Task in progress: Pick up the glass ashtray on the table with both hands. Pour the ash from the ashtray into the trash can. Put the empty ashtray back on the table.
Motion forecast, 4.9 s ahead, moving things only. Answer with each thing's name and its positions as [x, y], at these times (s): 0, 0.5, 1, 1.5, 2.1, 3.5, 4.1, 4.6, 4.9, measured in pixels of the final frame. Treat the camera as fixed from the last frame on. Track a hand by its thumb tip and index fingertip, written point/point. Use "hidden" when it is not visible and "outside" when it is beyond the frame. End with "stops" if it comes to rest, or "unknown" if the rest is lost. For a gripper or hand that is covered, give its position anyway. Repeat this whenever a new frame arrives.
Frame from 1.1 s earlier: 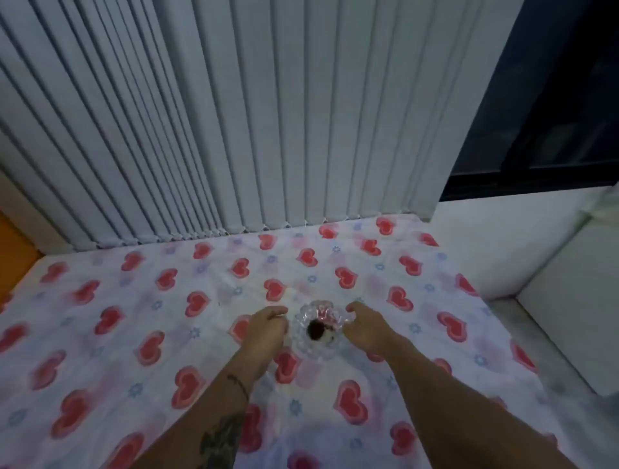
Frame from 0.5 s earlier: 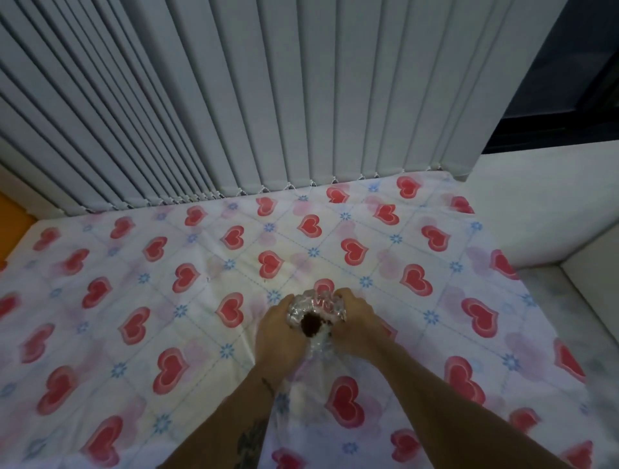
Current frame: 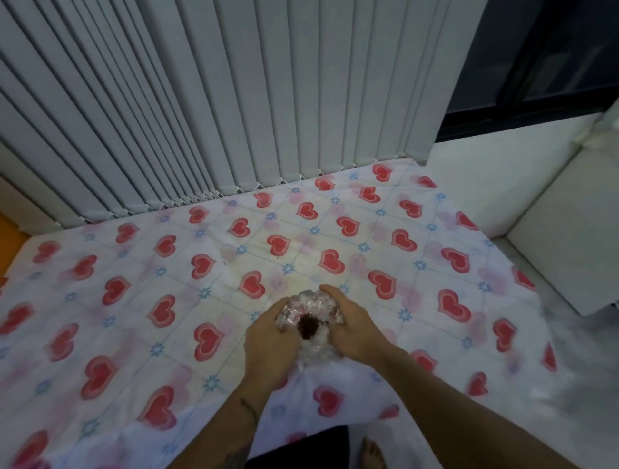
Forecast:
glass ashtray: [309, 324] outside outside outside [301, 436] [286, 441] [292, 455] [293, 462] [299, 468]
left hand: [287, 325]/[299, 299] outside/[259, 462] outside outside/[285, 446] [255, 460]/[248, 432] [269, 444]/[283, 433] [278, 454]/[286, 431] [278, 453]/[286, 440] [285, 457]/[292, 441]
right hand: [332, 322]/[321, 289] outside/[298, 436] outside outside/[301, 462] [307, 439]/[306, 432] [299, 449]/[290, 423] [297, 455]/[299, 430] [306, 452]/[298, 429] [314, 453]/[302, 432]

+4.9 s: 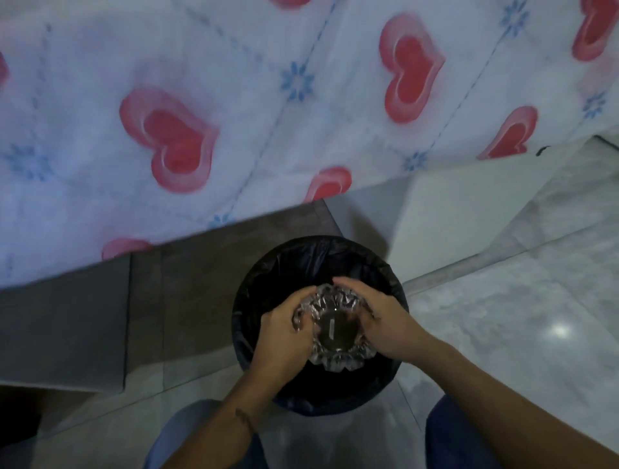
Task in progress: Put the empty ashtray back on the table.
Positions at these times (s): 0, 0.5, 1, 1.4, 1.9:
glass ashtray: [335, 327] [375, 268] outside outside outside
left hand: [310, 311]/[320, 289] [300, 216]/[327, 180] unknown
right hand: [357, 305]/[333, 279] [422, 196]/[383, 163] outside outside outside

